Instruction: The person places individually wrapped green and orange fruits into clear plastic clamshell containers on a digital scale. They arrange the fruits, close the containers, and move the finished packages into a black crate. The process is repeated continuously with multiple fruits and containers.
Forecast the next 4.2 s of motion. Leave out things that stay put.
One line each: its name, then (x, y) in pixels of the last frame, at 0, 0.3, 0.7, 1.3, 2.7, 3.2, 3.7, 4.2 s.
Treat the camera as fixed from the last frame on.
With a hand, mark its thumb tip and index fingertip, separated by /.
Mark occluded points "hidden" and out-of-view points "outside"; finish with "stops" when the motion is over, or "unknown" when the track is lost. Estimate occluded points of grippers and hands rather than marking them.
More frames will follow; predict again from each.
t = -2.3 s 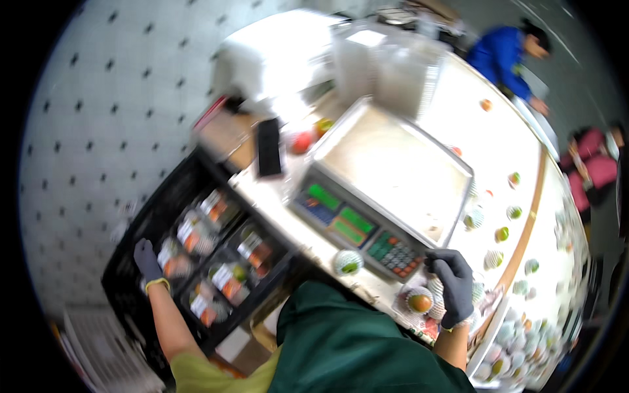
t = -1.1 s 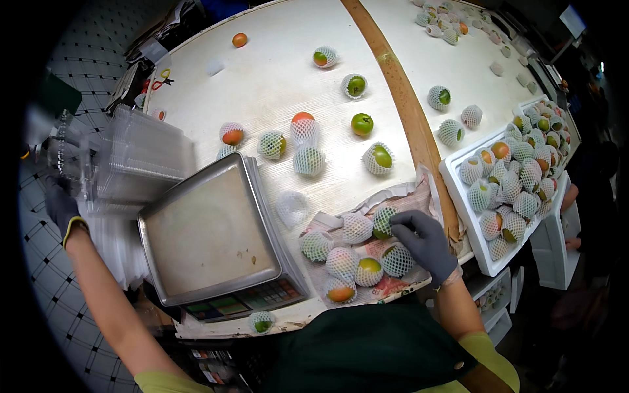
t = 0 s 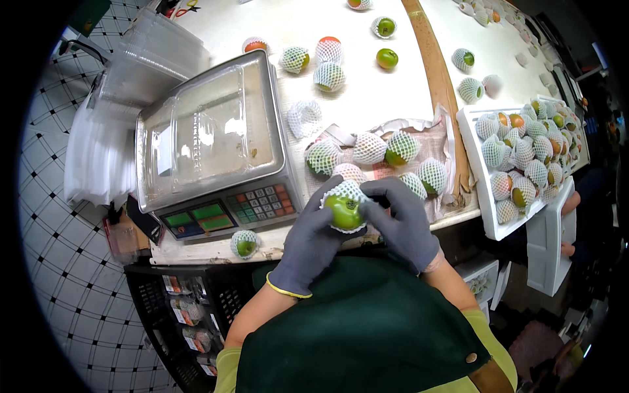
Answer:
green-orange fruit in white foam net: (346, 207) (349, 218) (327, 220) (344, 237) (325, 242) (333, 242) (180, 153) (202, 114)
left hand: (334, 209)/(343, 179) (340, 231)/(337, 191) (336, 233)/(317, 199) (331, 243)/(331, 211) (312, 241)/(313, 222) (325, 263)/(322, 235) (192, 161)/(169, 134) (201, 87)/(185, 81)
right hand: (361, 212)/(366, 188) (373, 201)/(369, 198) (342, 248)/(347, 220) (362, 225)/(342, 207) (340, 245)/(332, 226) (346, 232)/(327, 229) (368, 219)/(378, 194) (370, 215)/(375, 174)

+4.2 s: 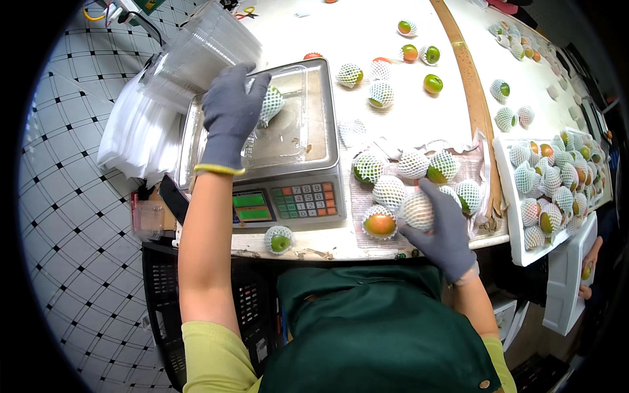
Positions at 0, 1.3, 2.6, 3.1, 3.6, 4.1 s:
yellow-green fruit in white foam net: (419, 210) (390, 235) (376, 232) (302, 85) (283, 83) (283, 83)
left hand: (269, 77)/(253, 70) (383, 254)/(397, 219) (352, 216)/(354, 216) (270, 177)/(257, 147) (382, 239)/(380, 206) (381, 242)/(381, 208)
right hand: (410, 224)/(420, 184) (413, 206)/(383, 209) (396, 244)/(386, 207) (305, 112)/(301, 67) (354, 148)/(353, 127) (385, 195)/(397, 170)

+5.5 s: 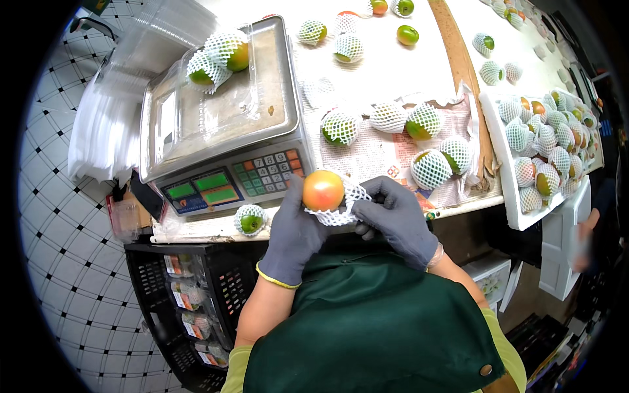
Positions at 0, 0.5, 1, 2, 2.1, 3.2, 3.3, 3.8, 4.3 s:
orange fruit in white foam net: (325, 194) (180, 103) (212, 99) stops
orange-green fruit in white foam net: (388, 117) (386, 116) (336, 191) (331, 200) (332, 199) (207, 108) stops
green fruit in white foam net: (339, 127) (339, 127) (339, 127) (339, 127) (339, 127) (339, 128) (345, 127) (318, 190) (328, 202)
left hand: (290, 176)/(326, 174) (186, 127)/(199, 84) (338, 185)/(334, 158) (314, 198)/(314, 185) (313, 197)/(313, 186) (337, 211)/(332, 197) (339, 210)/(335, 196) (307, 197)/(315, 167) (298, 208)/(324, 175)
right hand: (355, 205)/(355, 197) (379, 125)/(387, 97) (339, 224)/(328, 160) (340, 205)/(346, 185) (339, 207)/(345, 183) (340, 135)/(341, 100) (341, 141)/(343, 105) (329, 213)/(320, 163) (363, 184)/(359, 175)

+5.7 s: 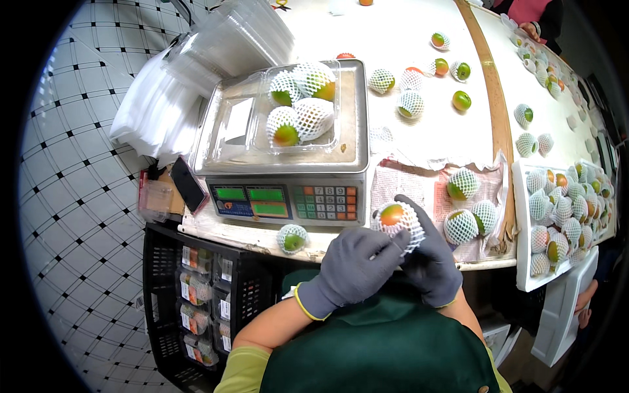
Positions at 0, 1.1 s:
orange fruit in white foam net: (313, 118) (235, 63)
green fruit in white foam net: (397, 225) (309, 117)
left hand: (393, 258)/(411, 236) (247, 63)/(241, 40)
right hand: (409, 235)/(400, 202) (318, 88)/(325, 73)

